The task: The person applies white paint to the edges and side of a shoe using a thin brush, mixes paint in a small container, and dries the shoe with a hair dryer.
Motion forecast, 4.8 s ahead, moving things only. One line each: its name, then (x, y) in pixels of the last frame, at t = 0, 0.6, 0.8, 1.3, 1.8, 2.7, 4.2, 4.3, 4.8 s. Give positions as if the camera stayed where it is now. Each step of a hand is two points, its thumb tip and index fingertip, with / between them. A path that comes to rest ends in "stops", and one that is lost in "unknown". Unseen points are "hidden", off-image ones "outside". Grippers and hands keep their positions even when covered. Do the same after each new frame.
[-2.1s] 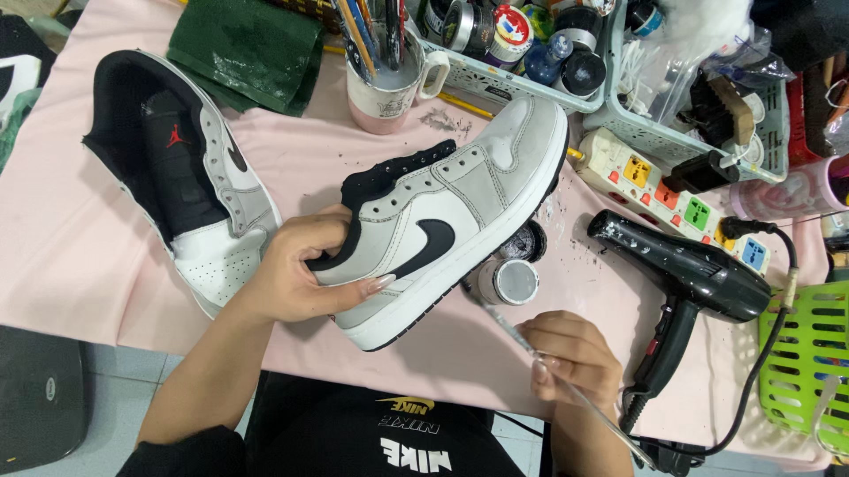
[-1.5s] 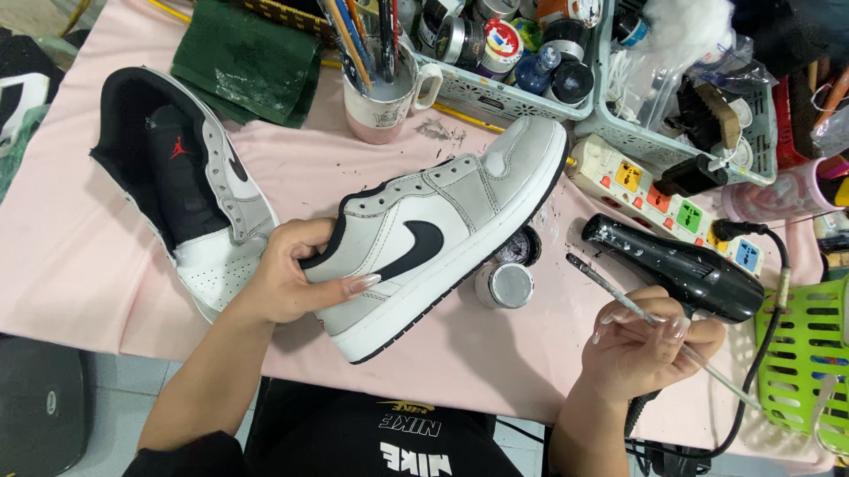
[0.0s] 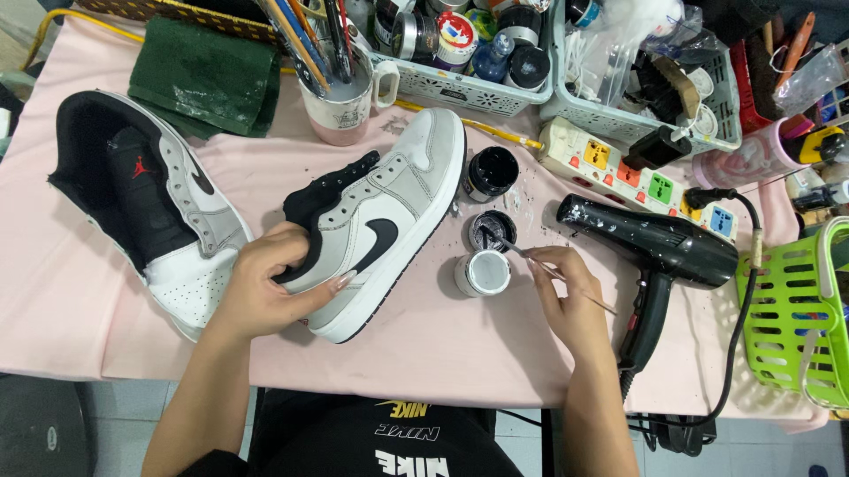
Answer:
grey and white sneaker: (378, 225) (371, 224) (368, 222) (373, 221) (381, 225) (396, 223) (391, 232) stops
thin paintbrush: (550, 272) (556, 266) (563, 268) (555, 264) (570, 268) (570, 270) (696, 246) (697, 232) (592, 136)
white paint jar: (483, 273) (483, 273) (483, 273) (483, 273) (483, 273) (483, 273) (499, 285) (480, 275) (272, 143)
shallow black paint lid: (492, 232) (492, 232) (492, 232) (492, 232) (512, 226) stops
left hand: (337, 281)/(287, 278) (336, 278)/(288, 276) (341, 277)/(297, 271) (356, 281)/(331, 266) (376, 292)/(355, 265) (414, 314)/(398, 261) (485, 310)/(481, 261) (466, 297)/(456, 250) (305, 170)/(223, 114)
right hand: (536, 264)/(541, 256) (542, 260)/(547, 257) (547, 258)/(556, 259) (542, 260)/(546, 258) (557, 258)/(563, 258) (561, 259)/(567, 261) (704, 247)/(707, 249) (724, 246)/(720, 240) (560, 120)/(567, 128)

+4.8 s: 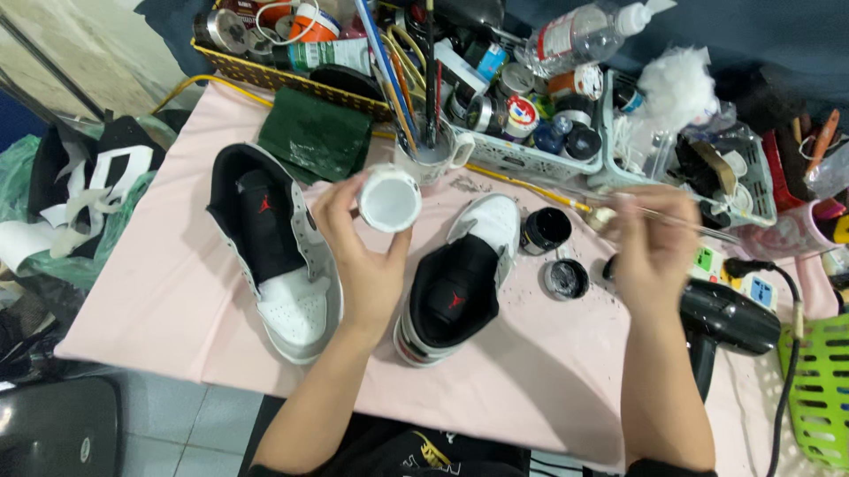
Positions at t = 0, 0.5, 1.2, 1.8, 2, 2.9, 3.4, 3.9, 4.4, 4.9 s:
thin paintbrush: (653, 215) (466, 121) (448, 119) (451, 115) (447, 116) (452, 113) (449, 118) (452, 111) (460, 116) (456, 124)
right hand: (624, 200)/(630, 206) (453, 130)/(461, 121) (441, 112)/(461, 108) (443, 113)/(460, 111) (440, 117)/(458, 115) (444, 112)/(459, 107) (444, 111)/(464, 110) (447, 110)/(460, 101) (461, 120)/(472, 105) (455, 127)/(466, 116)

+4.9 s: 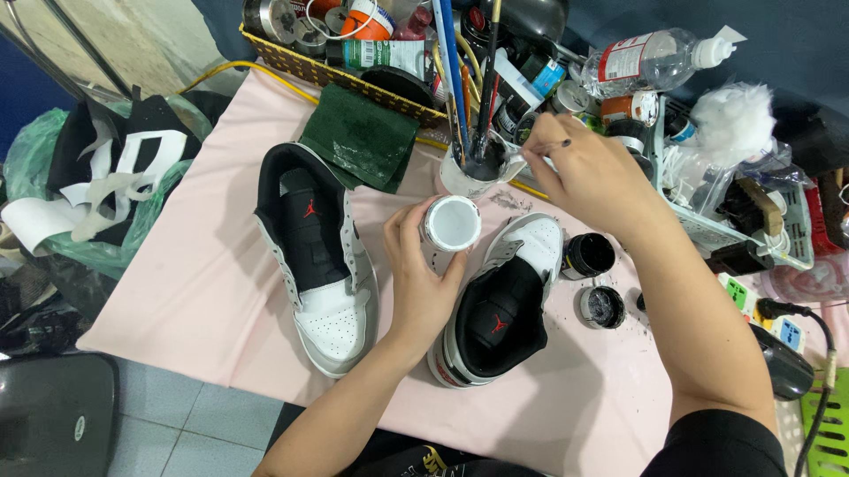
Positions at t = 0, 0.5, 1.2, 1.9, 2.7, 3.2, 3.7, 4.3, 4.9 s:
thin paintbrush: (528, 152) (561, 127) (535, 155) (520, 144) (521, 147) (515, 149) (508, 151) (515, 143) (505, 144)
right hand: (525, 156)/(540, 146) (548, 129)/(567, 128) (526, 166)/(529, 160) (515, 141)/(532, 137) (516, 142)/(535, 137) (511, 151)/(532, 145) (504, 157)/(526, 155) (509, 133)/(534, 136) (501, 143)/(523, 136)

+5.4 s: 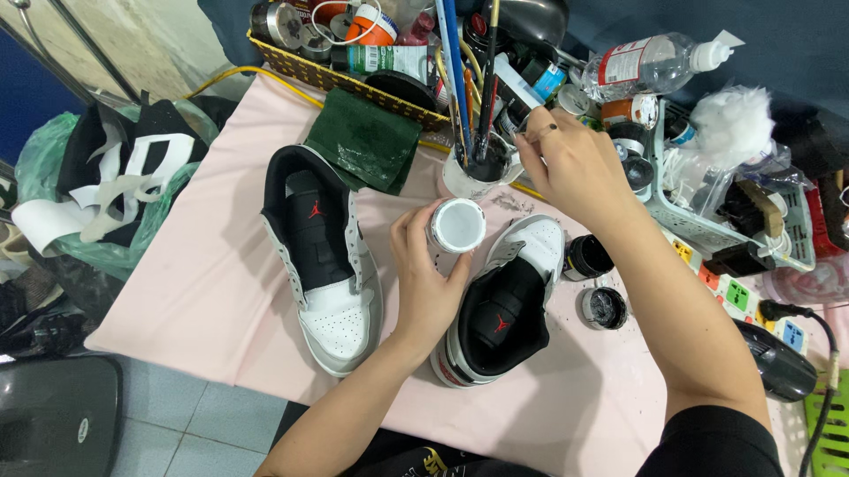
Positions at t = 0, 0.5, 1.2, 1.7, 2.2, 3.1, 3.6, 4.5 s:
thin paintbrush: (517, 140) (603, 111) (412, 153) (564, 111) (570, 316) (569, 303) (577, 318) (603, 309)
white paint jar: (456, 227) (457, 228) (457, 229) (451, 231) (467, 236) (481, 242) (486, 247) (503, 254)
left hand: (467, 255)/(435, 203) (467, 256)/(438, 205) (469, 258)/(433, 207) (462, 252)/(426, 205) (471, 257)/(448, 213) (479, 265)/(466, 219) (480, 272)/(476, 221) (492, 284)/(493, 220)
right hand: (517, 139)/(539, 140) (600, 101)/(613, 107) (410, 155)/(420, 148) (548, 109)/(554, 116) (546, 297)/(562, 294) (546, 293)/(555, 287) (532, 305)/(546, 294) (574, 291)/(582, 282)

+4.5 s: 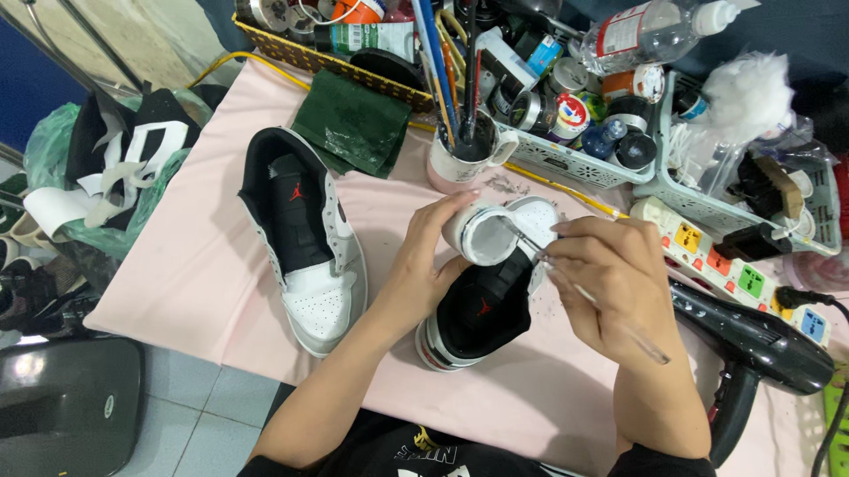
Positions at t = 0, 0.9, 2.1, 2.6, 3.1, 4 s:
thin paintbrush: (581, 289) (638, 327) (623, 304) (634, 309) (631, 301) (621, 307)
white paint jar: (483, 233) (532, 227) (516, 223) stops
left hand: (474, 265)/(470, 199) (520, 260)/(533, 194) (492, 245)/(517, 195) (501, 244)/(519, 193) (498, 242)/(519, 190) (495, 247)/(518, 195)
right hand: (554, 271)/(557, 260) (585, 296)/(611, 292) (591, 286)/(611, 283) (575, 274)/(611, 274) (590, 273)/(610, 272) (577, 294)/(600, 284)

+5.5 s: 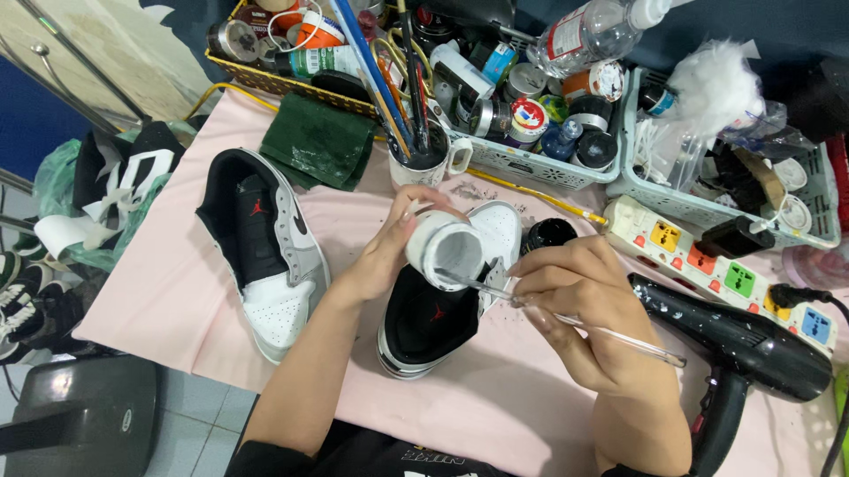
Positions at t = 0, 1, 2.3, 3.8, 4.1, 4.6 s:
thin paintbrush: (560, 318) (524, 305) (527, 327) (517, 325) (537, 324) (531, 314)
white paint jar: (446, 250) (447, 234) (443, 236) (446, 244) (432, 238) (438, 239)
left hand: (408, 213)/(442, 207) (422, 179)/(465, 204) (401, 185)/(453, 201) (398, 197)/(453, 215) (382, 196)/(440, 207) (390, 196)/(446, 207)
right hand: (524, 306)/(538, 302) (495, 301)/(513, 295) (489, 296)/(505, 294) (487, 302)/(502, 307) (508, 304)/(527, 308) (498, 279)/(513, 280)

